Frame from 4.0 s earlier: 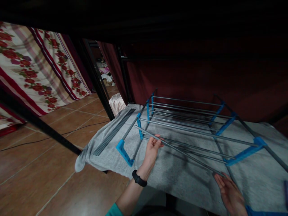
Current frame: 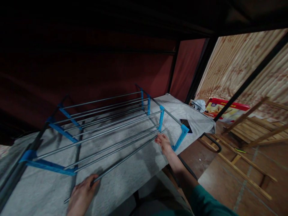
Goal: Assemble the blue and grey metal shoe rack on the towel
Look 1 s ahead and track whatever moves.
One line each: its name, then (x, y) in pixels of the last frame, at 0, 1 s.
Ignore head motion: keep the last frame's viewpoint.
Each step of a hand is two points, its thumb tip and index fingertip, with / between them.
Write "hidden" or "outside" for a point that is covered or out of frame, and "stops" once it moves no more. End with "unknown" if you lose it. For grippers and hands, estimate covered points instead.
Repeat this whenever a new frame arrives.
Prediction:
grey metal rod: (124, 160) (126, 154)
left hand: (97, 181)/(98, 177) (80, 180)/(78, 181)
right hand: (158, 134)/(161, 137) (162, 128)/(164, 133)

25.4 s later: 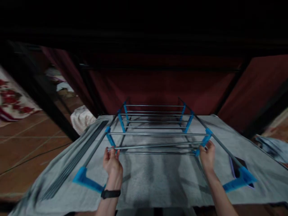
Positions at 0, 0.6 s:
right hand: (200, 146)/(206, 141) (178, 153)/(179, 145)

